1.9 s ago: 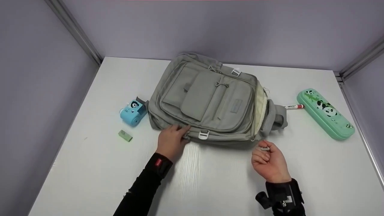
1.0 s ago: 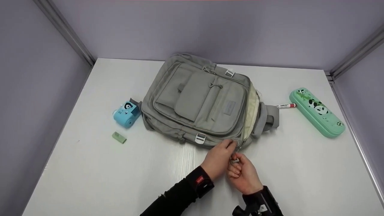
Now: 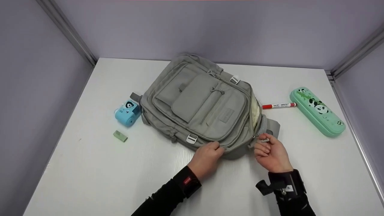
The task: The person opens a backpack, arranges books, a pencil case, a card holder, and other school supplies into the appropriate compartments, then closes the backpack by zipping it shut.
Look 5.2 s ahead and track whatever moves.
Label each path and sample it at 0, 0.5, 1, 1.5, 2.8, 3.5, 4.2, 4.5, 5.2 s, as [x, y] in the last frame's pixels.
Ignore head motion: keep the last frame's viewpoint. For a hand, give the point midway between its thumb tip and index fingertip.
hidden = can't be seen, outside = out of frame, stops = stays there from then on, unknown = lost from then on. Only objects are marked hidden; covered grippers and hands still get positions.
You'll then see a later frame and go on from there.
left hand: [218, 153] [205, 153] [184, 146] [171, 135] [216, 145] [204, 146] [195, 148] stops
right hand: [264, 135] [269, 132] [267, 133] [263, 135] [253, 140] [256, 129] [256, 110] [255, 104] [250, 103]

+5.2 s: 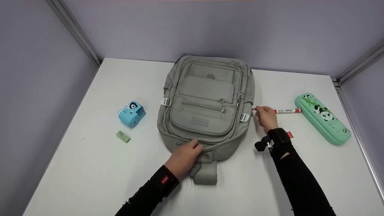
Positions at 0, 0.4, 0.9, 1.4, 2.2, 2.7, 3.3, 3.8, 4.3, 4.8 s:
gray backpack: [207, 104] [207, 105] [210, 104] [219, 105] [222, 104] [223, 103] [228, 101] stops
left hand: [197, 152] [201, 154] [198, 148] [193, 142] [205, 149] [206, 153] [195, 140] [190, 131] [225, 133] [237, 131]
right hand: [254, 108] [251, 105] [252, 116] [255, 132] [271, 121] [262, 126] [253, 137] [246, 140] stops

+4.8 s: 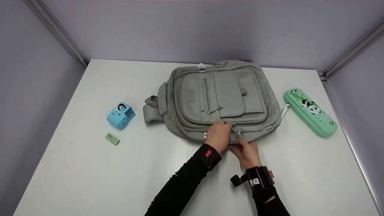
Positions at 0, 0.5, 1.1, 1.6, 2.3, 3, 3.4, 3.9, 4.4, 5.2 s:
gray backpack: [219, 99] [219, 99] [219, 99] [221, 99] [221, 98] [225, 101] [226, 102] [227, 103] [226, 103] [223, 103]
left hand: [227, 129] [218, 130] [195, 129] [189, 129] [188, 130] [185, 129] [181, 126] [180, 124] [176, 124] [176, 124]
right hand: [236, 138] [237, 138] [237, 138] [241, 135] [202, 142] [218, 149] [227, 150] [240, 145] [253, 140] [244, 127]

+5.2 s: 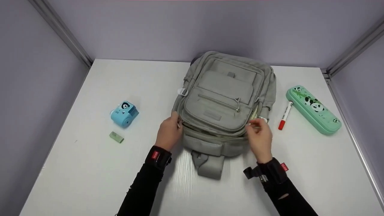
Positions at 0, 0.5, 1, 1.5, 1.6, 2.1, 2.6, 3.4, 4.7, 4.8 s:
gray backpack: [225, 101] [225, 101] [225, 102] [225, 104] [225, 104] [223, 105] [212, 101] stops
left hand: [179, 122] [179, 126] [176, 124] [176, 115] [177, 113] [178, 125] [181, 138] [208, 147] [214, 146] [212, 145]
right hand: [247, 125] [199, 141] [206, 146] [212, 154] [212, 154] [218, 153] [231, 142] [245, 127] [236, 140] [236, 140]

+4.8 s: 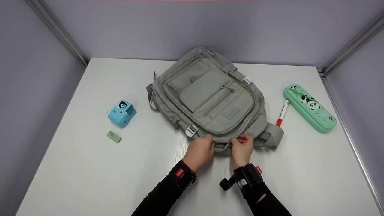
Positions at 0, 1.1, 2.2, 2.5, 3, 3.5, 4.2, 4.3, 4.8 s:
left hand: [211, 144] [175, 115] [219, 145] [219, 149] [204, 146] [179, 131] [177, 129] stops
right hand: [234, 138] [234, 141] [251, 132] [259, 125] [246, 139] [220, 153] [234, 141] [239, 135] [240, 122]

